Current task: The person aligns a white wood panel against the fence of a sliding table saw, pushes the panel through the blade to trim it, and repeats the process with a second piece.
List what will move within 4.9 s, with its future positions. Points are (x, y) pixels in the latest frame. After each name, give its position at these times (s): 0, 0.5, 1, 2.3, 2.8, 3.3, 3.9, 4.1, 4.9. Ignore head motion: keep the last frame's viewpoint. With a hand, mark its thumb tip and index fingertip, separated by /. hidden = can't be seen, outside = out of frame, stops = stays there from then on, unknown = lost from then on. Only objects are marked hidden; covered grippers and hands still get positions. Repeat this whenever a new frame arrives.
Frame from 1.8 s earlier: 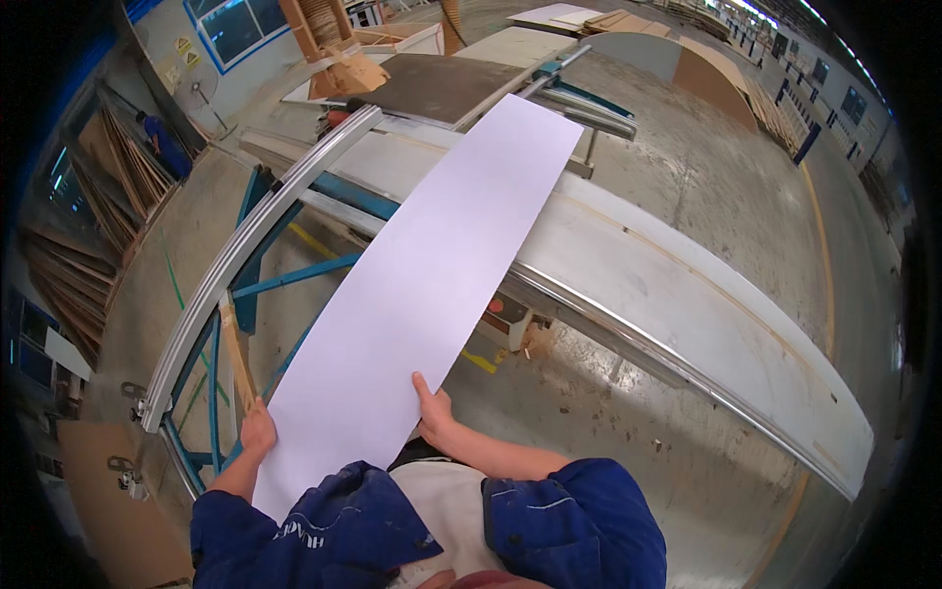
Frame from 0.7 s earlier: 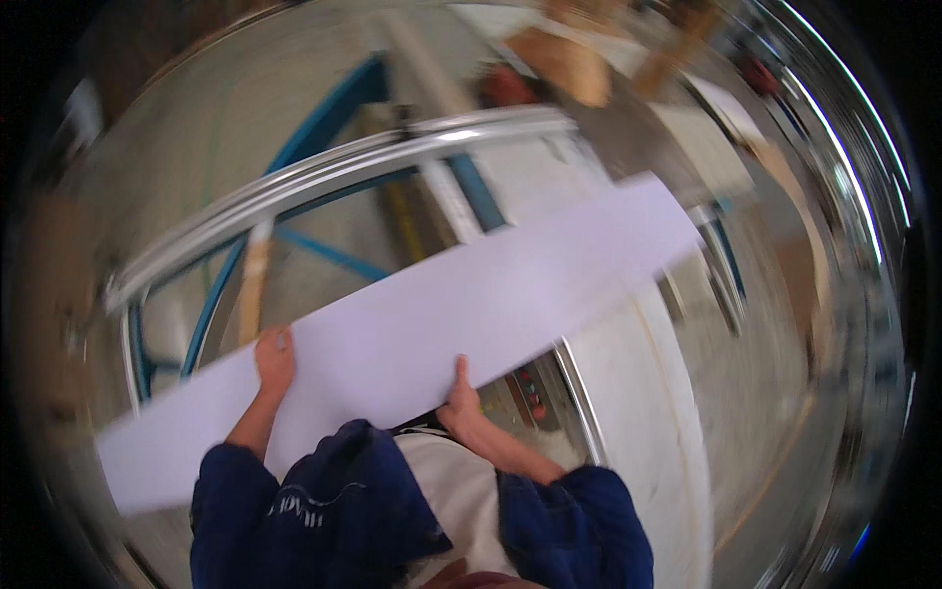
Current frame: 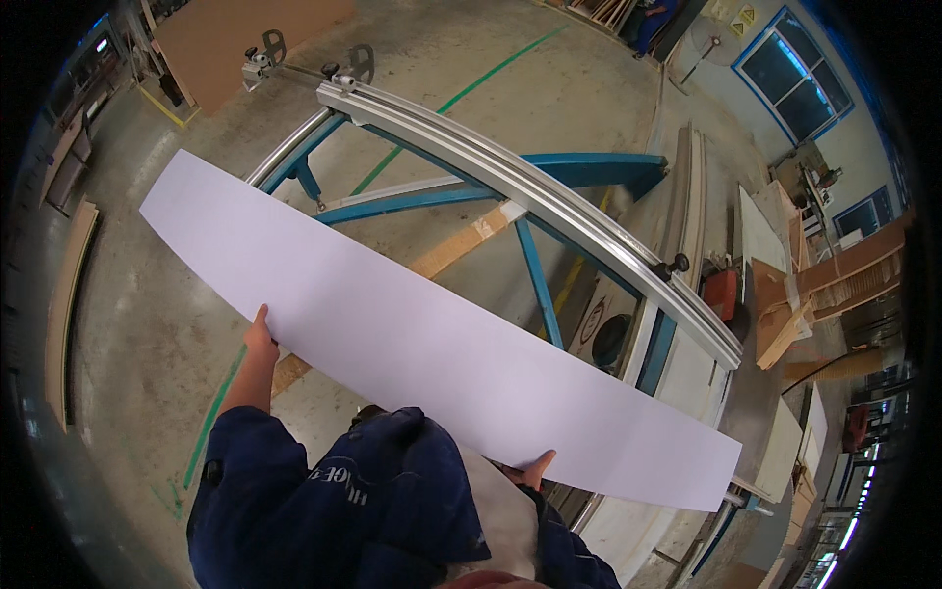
long white wood panel: (412, 346) (430, 296) (458, 270) (556, 331) (559, 331) (593, 329) (580, 334) (534, 296) (431, 251)
left hand: (263, 304)/(272, 313) (294, 246)/(305, 252) (328, 222)/(337, 232) (487, 338)/(487, 346) (470, 320)/(473, 331) (462, 309)/(456, 293) (474, 310)/(478, 315) (500, 333)/(480, 318) (301, 232)/(304, 239)
right hand: (554, 451)/(531, 439) (553, 410)/(536, 410) (575, 385)/(560, 400) (601, 431)/(635, 405) (594, 424)/(627, 395) (588, 400)/(623, 369) (608, 412)/(639, 383) (610, 411)/(639, 385) (594, 399)/(607, 400)

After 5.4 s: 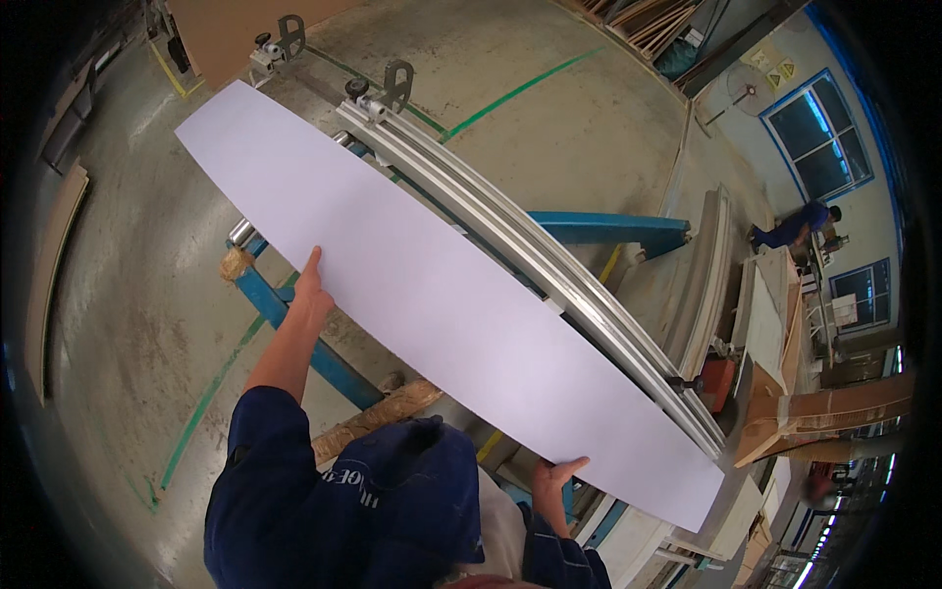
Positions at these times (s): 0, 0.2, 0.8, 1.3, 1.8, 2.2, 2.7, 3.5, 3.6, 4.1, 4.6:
long white wood panel: (434, 314) (431, 293) (529, 370) (605, 420) (603, 427) (627, 435) (635, 439) (634, 435) (635, 434) (638, 429) (643, 425)
sliding saw table with aluminium fence: (606, 523) (606, 523) (606, 523) (606, 523) (603, 525) (607, 519) (601, 514) (610, 507) (610, 507) (612, 500) (617, 494)
left hand: (321, 246)/(331, 250) (323, 240)/(335, 243) (332, 238)/(316, 240) (517, 409)/(508, 408) (499, 368)/(504, 373) (539, 451)/(529, 440) (584, 474)/(568, 461) (592, 472)/(575, 458) (592, 471)/(576, 458) (593, 466)/(577, 457) (600, 463)/(585, 458)
right hand: (591, 456)/(578, 436) (592, 458)/(580, 436) (559, 443)/(532, 442) (607, 489)/(623, 482) (605, 493)/(638, 471) (608, 489)/(641, 461) (609, 486)/(641, 459) (609, 477)/(637, 450) (610, 475)/(638, 449) (613, 469)/(638, 443) (620, 466)/(644, 441)

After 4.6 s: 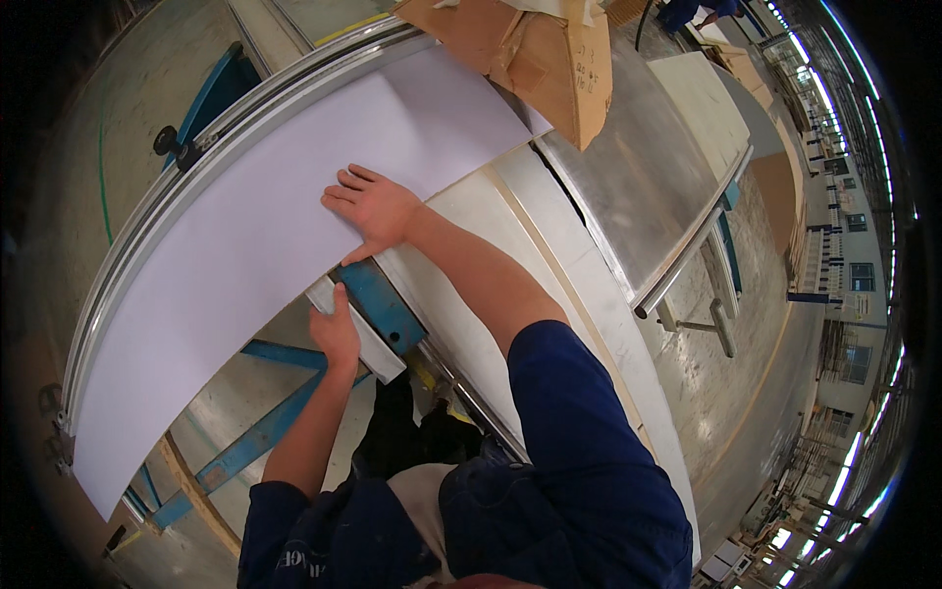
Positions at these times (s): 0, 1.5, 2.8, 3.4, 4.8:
long white wood panel: (280, 206) (248, 276) (320, 285) (319, 310) (324, 256)
sliding saw table with aluminium fence: (381, 305) (407, 343) (437, 406) (437, 406) (413, 348)
left hand: (338, 285)/(332, 293) (361, 340)/(347, 337) (230, 400)/(250, 374) (355, 411)/(360, 407) (360, 323)/(334, 319)
right hand: (349, 262)/(328, 197) (393, 294)/(381, 248) (415, 355)/(419, 313) (422, 359)/(396, 288) (398, 298)/(380, 241)

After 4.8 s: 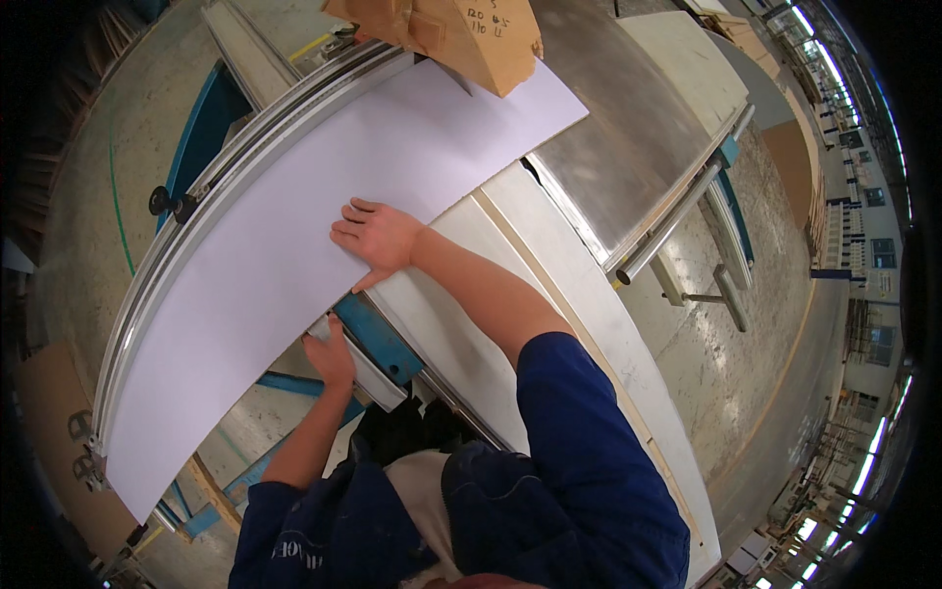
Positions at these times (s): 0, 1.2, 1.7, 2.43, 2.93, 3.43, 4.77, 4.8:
long white wood panel: (287, 250) (253, 236) (251, 231) (231, 240) (240, 283) (280, 262) stops
sliding saw table with aluminium fence: (378, 337) (376, 302) (379, 289) (368, 310) (376, 371) (387, 372) (381, 366) (378, 365)
left hand: (332, 315)/(311, 313) (332, 281)/(315, 286) (335, 267)/(320, 280) (309, 335)/(314, 332) (183, 429)/(194, 414) (202, 409)/(219, 388) (335, 331)/(319, 325) (334, 333)/(319, 327)
right hand: (360, 287)/(338, 232) (354, 251)/(335, 203) (382, 252)/(370, 210) (384, 268)/(366, 228) (395, 324)/(380, 291) (395, 349)/(380, 311) (371, 263)/(357, 237) (371, 263)/(358, 238)

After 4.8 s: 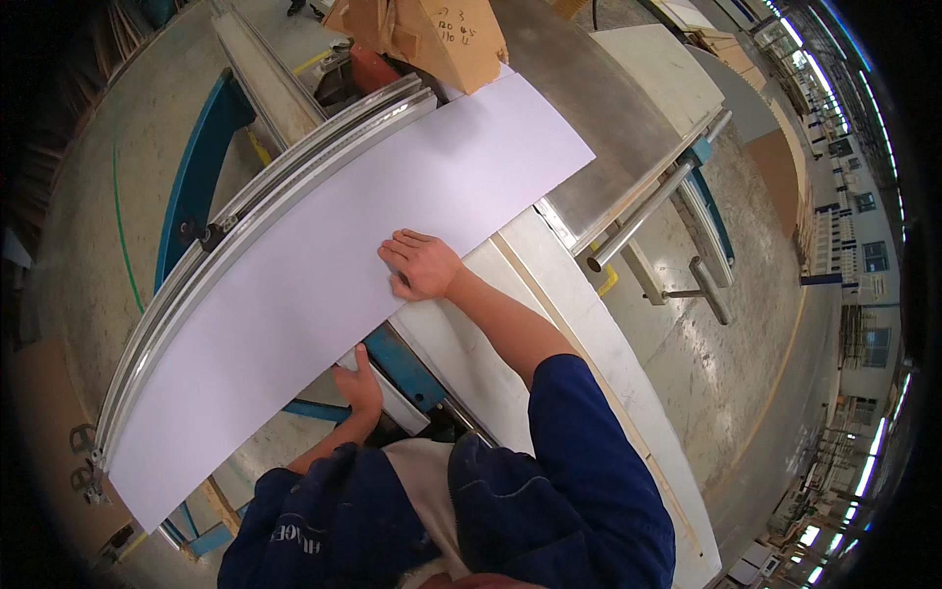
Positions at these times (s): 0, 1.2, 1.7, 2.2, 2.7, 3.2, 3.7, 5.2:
long white wood panel: (316, 277) (312, 243) (301, 239) (270, 252) (257, 256) (257, 255) (260, 269) (321, 284)
sliding saw table with aluminium fence: (405, 367) (396, 328) (393, 316) (390, 306) (388, 298) (395, 307) (389, 321) (414, 366)
left hand: (359, 347)/(343, 344) (351, 312)/(330, 315) (348, 301)/(336, 313) (349, 289)/(334, 306) (350, 281)/(338, 303) (356, 291)/(331, 300) (231, 395)/(243, 389) (233, 404)/(250, 385)
right hand: (398, 275)/(387, 252) (388, 240)/(379, 221) (384, 227)/(372, 209) (380, 216)/(371, 198) (395, 254)/(390, 217) (410, 277)/(400, 233) (410, 284)/(402, 244) (408, 276)/(396, 234)

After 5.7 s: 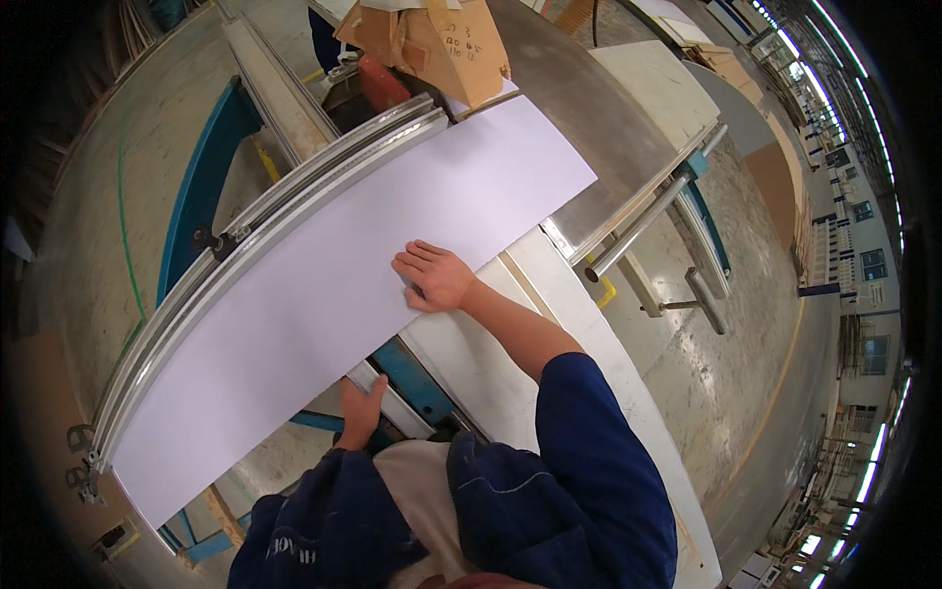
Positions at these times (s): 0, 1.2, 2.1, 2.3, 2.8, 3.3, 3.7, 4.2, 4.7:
long white wood panel: (327, 294) (330, 267) (291, 267) (290, 265) (286, 266) (287, 280) (293, 291) (307, 295) (335, 283)
sliding saw table with aluminium fence: (414, 380) (400, 346) (392, 325) (392, 321) (398, 328) (401, 339) (400, 356) (403, 382) (403, 382)
left hand: (380, 378)/(359, 362) (360, 336)/(339, 336) (356, 314)/(344, 328) (358, 311)/(345, 326) (365, 318)/(346, 326) (372, 338)/(353, 337) (211, 431)/(220, 419) (192, 440)/(209, 423) (240, 400)/(259, 379)
right hand: (412, 289)/(399, 262) (398, 263)/(390, 245) (387, 245)/(376, 225) (389, 241)/(375, 219) (396, 247)/(379, 221) (400, 255)/(384, 227) (406, 266)/(390, 239) (385, 313)/(373, 287) (404, 287)/(394, 245)

